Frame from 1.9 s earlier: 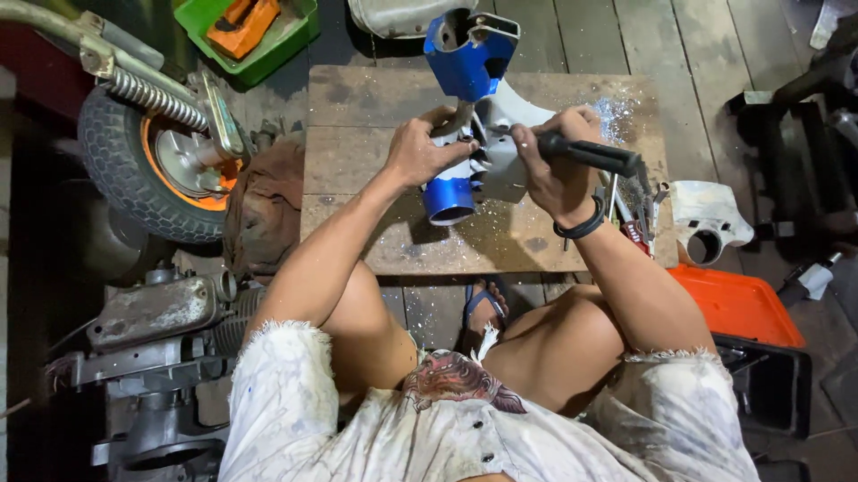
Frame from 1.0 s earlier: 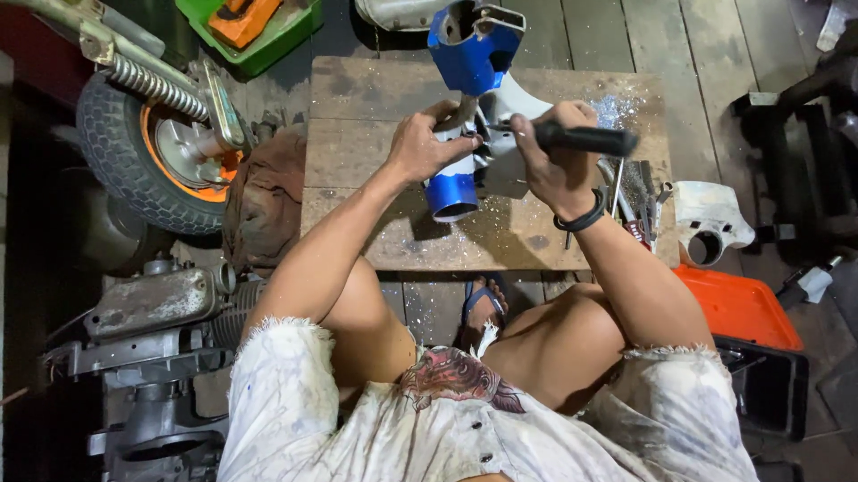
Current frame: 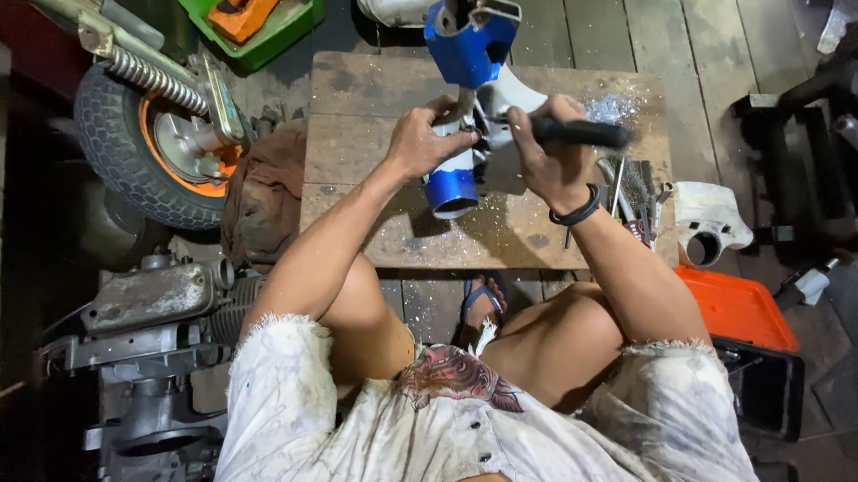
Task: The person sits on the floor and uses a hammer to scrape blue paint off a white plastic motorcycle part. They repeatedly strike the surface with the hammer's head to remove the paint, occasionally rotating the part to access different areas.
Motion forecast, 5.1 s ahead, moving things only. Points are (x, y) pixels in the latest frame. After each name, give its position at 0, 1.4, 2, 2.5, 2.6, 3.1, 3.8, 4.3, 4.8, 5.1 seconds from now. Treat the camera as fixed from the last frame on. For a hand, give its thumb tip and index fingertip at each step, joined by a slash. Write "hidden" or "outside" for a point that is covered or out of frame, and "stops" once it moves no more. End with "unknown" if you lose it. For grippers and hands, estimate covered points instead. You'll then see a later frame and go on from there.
blue and white plastic motorcycle part: (479, 107) (479, 106) (479, 110) (478, 108) (478, 106) (478, 107) (478, 105) (482, 109) (494, 117) (490, 116)
black-handled scraping tool: (563, 130) (545, 129) (560, 146) (545, 136) (546, 130) (557, 128) (558, 135) (589, 142) (590, 138) (573, 123)
right hand: (513, 115)/(533, 130) (501, 122)/(521, 130) (505, 120)/(524, 131) (502, 120)/(522, 131) (499, 121)/(521, 130) (508, 112)/(527, 131) (504, 117)/(524, 128) (538, 112)/(548, 114) (562, 105)/(568, 93) (544, 97)/(566, 70)

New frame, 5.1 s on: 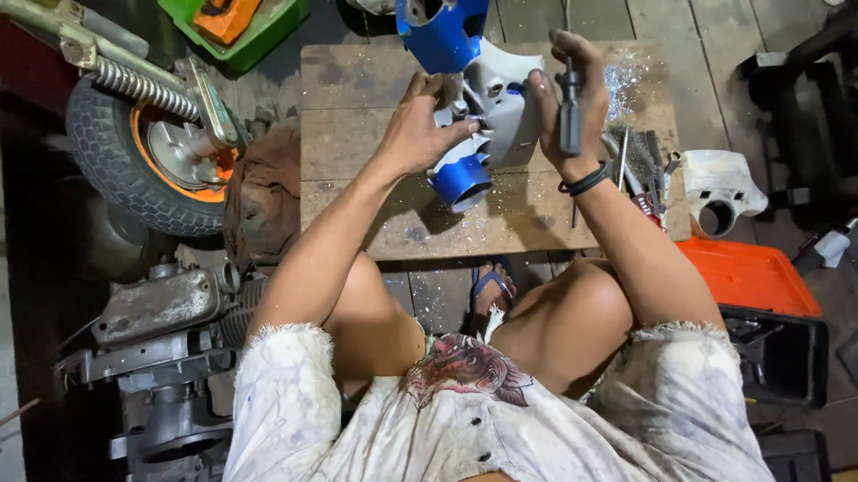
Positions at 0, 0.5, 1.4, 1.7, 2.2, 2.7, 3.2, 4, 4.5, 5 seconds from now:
blue and white plastic motorcycle part: (483, 96) (490, 107) (494, 111) (481, 109) (483, 102) (484, 100) (488, 99) (490, 99) (492, 97) (501, 102)
black-handled scraping tool: (570, 96) (575, 79) (577, 95) (567, 97) (561, 150) (532, 137) (532, 147) (546, 128) (511, 166) (554, 136)
left hand: (477, 125)/(460, 93) (457, 119)/(467, 102) (483, 151)/(466, 127) (467, 104)/(466, 79) (456, 69)/(451, 98) (464, 74)/(468, 81) (469, 73)/(477, 75) (476, 73)/(479, 63) (475, 69)/(478, 65) (486, 79)/(486, 73)
right hand: (537, 71)/(559, 40) (546, 63)/(555, 40) (546, 75)/(554, 56) (537, 76)/(545, 56) (522, 132)/(533, 123) (488, 137)/(501, 133) (497, 150)/(499, 142) (497, 128)/(508, 130) (474, 148)/(502, 147) (505, 134)/(520, 136)

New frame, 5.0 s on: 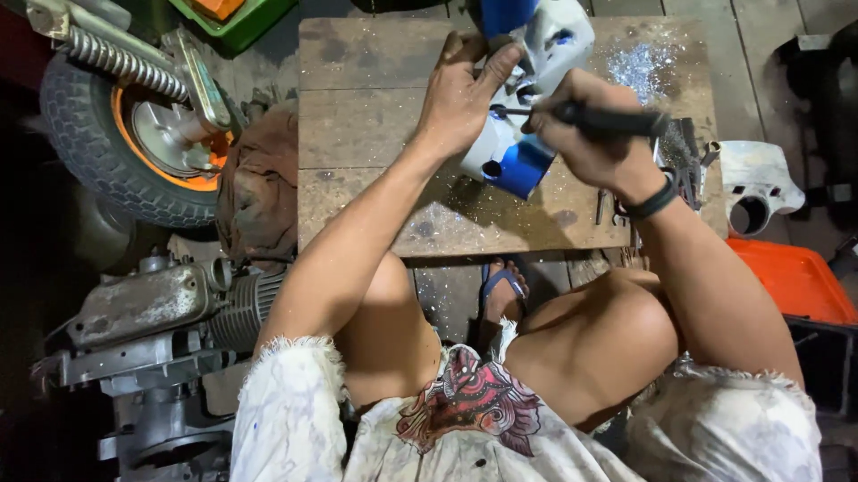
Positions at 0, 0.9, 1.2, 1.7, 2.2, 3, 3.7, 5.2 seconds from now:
blue and white plastic motorcycle part: (526, 78) (527, 80) (527, 80) (519, 75) (522, 77) (542, 86) (518, 104) (520, 90)
black-handled scraping tool: (590, 118) (574, 147) (581, 131) (577, 121) (581, 116) (665, 114) (603, 155) (590, 131)
left hand: (510, 49)/(509, 44) (512, 48)/(513, 31) (512, 44)/(508, 36) (508, 43)/(485, 86) (512, 43)/(505, 51) (534, 60)/(535, 52) (514, 84)/(523, 98) (513, 69)/(529, 77)
right hand: (530, 116)/(548, 118) (541, 133)/(556, 135) (539, 126)/(554, 121) (528, 116)/(546, 116) (532, 112)/(548, 116) (608, 102)/(593, 100) (549, 144)/(562, 148) (542, 111)/(567, 137)

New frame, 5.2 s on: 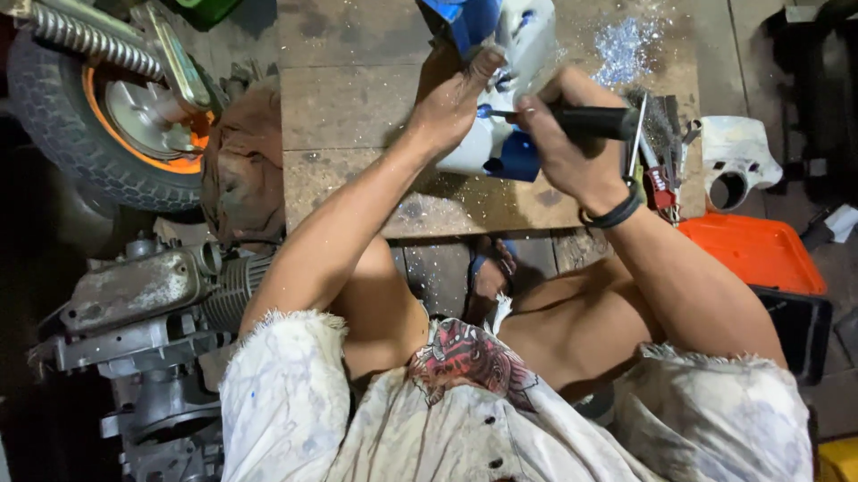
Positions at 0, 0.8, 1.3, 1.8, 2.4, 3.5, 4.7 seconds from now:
blue and white plastic motorcycle part: (501, 78) (496, 74) (496, 70) (489, 43) (472, 17) (492, 93) (485, 91)
black-handled scraping tool: (568, 120) (561, 124) (556, 119) (612, 110) (677, 52) (575, 192) (514, 198)
left hand: (494, 59)/(511, 63) (483, 44)/(497, 63) (487, 46)/(497, 49) (489, 16)/(492, 1) (442, 3)/outside (489, 79)/(483, 96) (485, 89)/(482, 97)
right hand: (522, 101)/(547, 126) (513, 100)/(537, 119) (505, 98)/(529, 118) (552, 104)/(559, 94) (627, 32)/(644, 5) (555, 183)/(563, 153) (499, 190)/(512, 163)

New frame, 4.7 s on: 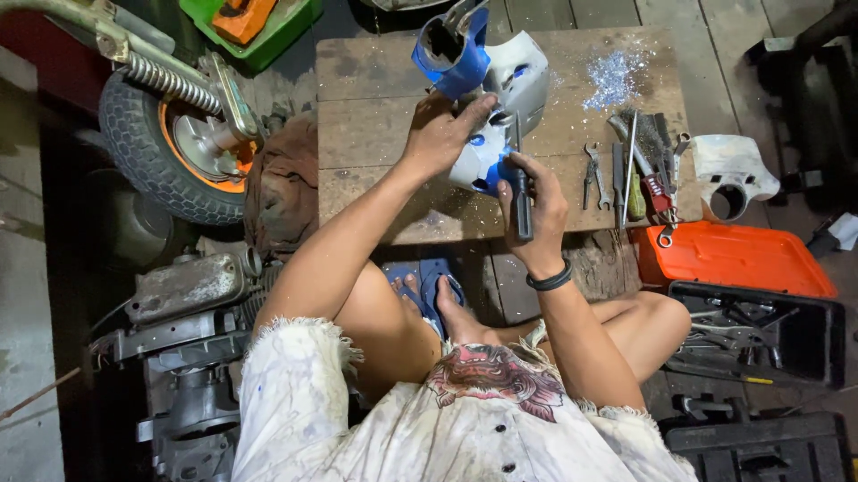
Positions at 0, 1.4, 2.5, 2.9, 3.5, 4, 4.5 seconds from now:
blue and white plastic motorcycle part: (492, 99) (446, 106) (422, 110) (426, 108) (421, 107) (423, 107) (428, 104)
black-handled scraping tool: (520, 187) (547, 179) (482, 174) (493, 182) (483, 179) (493, 183) (492, 182)
left hand: (492, 97)/(490, 107) (445, 78)/(420, 88) (421, 88)/(410, 92) (420, 87)/(410, 84) (415, 86)/(399, 79) (415, 84)/(405, 87) (421, 84)/(406, 90)
right hand: (507, 181)/(517, 158) (516, 171)/(526, 167) (459, 168)/(459, 160) stops

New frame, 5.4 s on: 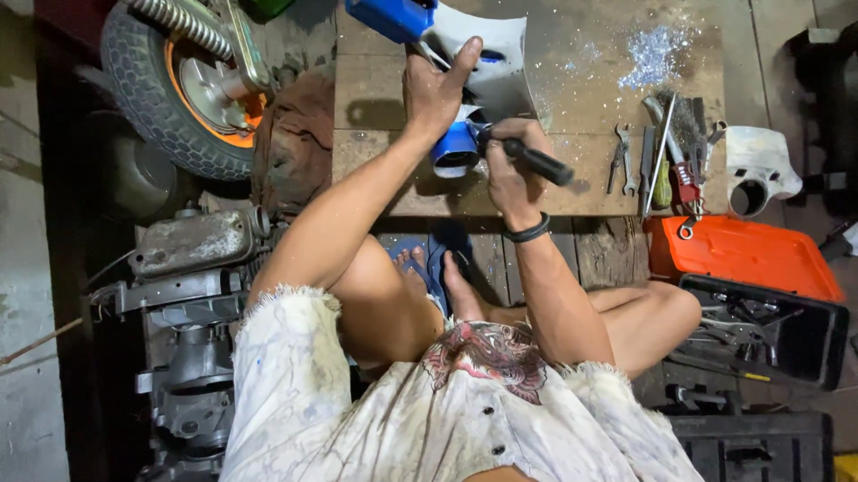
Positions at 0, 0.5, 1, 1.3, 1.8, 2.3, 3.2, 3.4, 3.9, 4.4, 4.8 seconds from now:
black-handled scraping tool: (526, 155) (532, 160) (532, 166) (519, 153) (538, 162) (542, 168) (545, 167) (538, 161) (550, 164) (550, 165) (542, 155)
left hand: (473, 49)/(449, 46) (470, 46)/(450, 56) (473, 47)/(448, 59) (468, 45)/(446, 44) (477, 50)/(459, 54) (476, 51)/(448, 76) (467, 46)/(450, 64) (469, 46)/(446, 46) (471, 49)/(451, 49) (469, 48)/(451, 50) (467, 48)/(445, 44)

